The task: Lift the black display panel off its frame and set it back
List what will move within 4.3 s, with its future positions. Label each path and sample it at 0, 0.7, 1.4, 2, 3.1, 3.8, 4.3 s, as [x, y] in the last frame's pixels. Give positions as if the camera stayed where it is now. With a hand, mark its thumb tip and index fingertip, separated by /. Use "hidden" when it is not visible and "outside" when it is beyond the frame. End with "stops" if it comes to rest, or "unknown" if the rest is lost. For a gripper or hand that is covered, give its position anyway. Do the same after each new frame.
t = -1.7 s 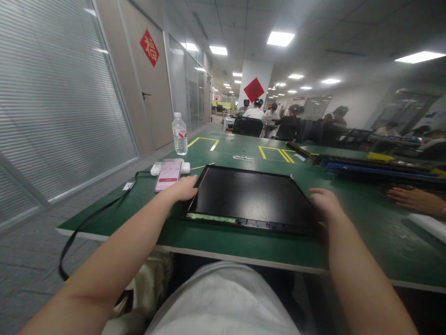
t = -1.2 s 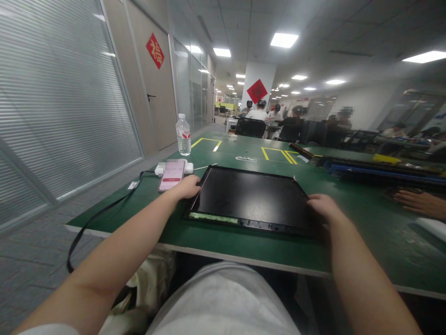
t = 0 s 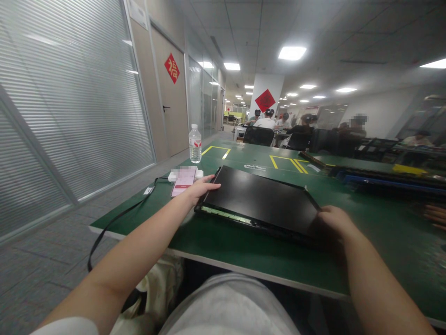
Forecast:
black display panel: [261, 199] [261, 201] [262, 195] [265, 184] hidden [343, 197] [333, 196]
black display frame with green circuit strip: [258, 224] [260, 234] stops
left hand: [223, 186]/[216, 176] [223, 192]/[222, 182] [223, 186]/[225, 172] [212, 177]/[218, 164] [207, 198]/[220, 191] stops
right hand: [318, 216]/[315, 213] [318, 216]/[314, 212] [317, 209]/[318, 204] [328, 193]/[318, 189] unknown

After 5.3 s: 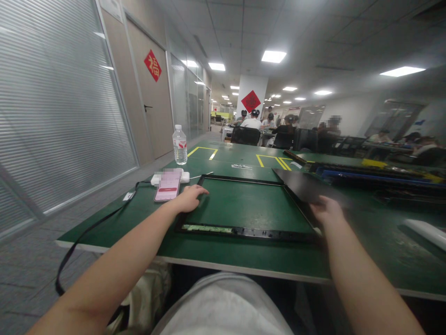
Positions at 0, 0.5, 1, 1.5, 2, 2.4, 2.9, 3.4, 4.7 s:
black display panel: [309, 188] [311, 186] [290, 173] [265, 188] [252, 176] [252, 181] [250, 192] [250, 193] [249, 195]
left hand: [195, 202]/[208, 194] [195, 200]/[207, 193] [200, 183]/[202, 177] [207, 184]/[208, 181] [199, 176]/[196, 160] [204, 181]/[199, 163] [209, 193]/[205, 174] [210, 194]/[205, 175] [210, 195]/[206, 178]
right hand: [318, 197]/[318, 193] [321, 192]/[325, 189] [328, 185]/[331, 185] unknown

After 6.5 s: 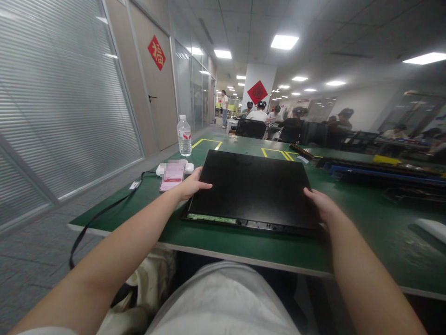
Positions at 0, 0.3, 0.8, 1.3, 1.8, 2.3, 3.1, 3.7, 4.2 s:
left hand: [215, 187]/[210, 170] [214, 187]/[210, 169] [214, 187]/[210, 170] [214, 187]/[210, 170] [213, 187]/[208, 170] [213, 188]/[208, 172] [205, 179]/[206, 174] [209, 183]/[209, 176] [210, 183]/[210, 176]

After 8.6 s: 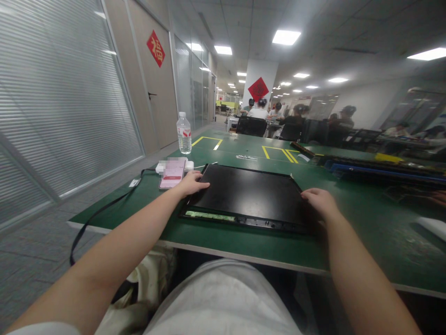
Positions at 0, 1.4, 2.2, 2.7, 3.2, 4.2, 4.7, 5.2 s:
left hand: [210, 185]/[206, 181] [204, 182]/[206, 179] [204, 211]/[219, 189] [201, 211]/[221, 189] [201, 209]/[220, 189] [201, 186]/[210, 184] [200, 188]/[212, 181] [203, 188]/[213, 180]

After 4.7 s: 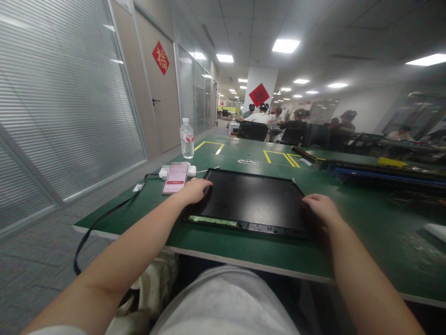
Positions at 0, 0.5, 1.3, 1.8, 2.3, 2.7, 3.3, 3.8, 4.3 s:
left hand: [203, 193]/[214, 186] [205, 192]/[215, 185] [201, 188]/[212, 185] [200, 188]/[212, 184] [202, 191]/[207, 181] [202, 191]/[207, 182] [202, 187]/[205, 181] [199, 188]/[203, 189] [204, 181]/[209, 175]

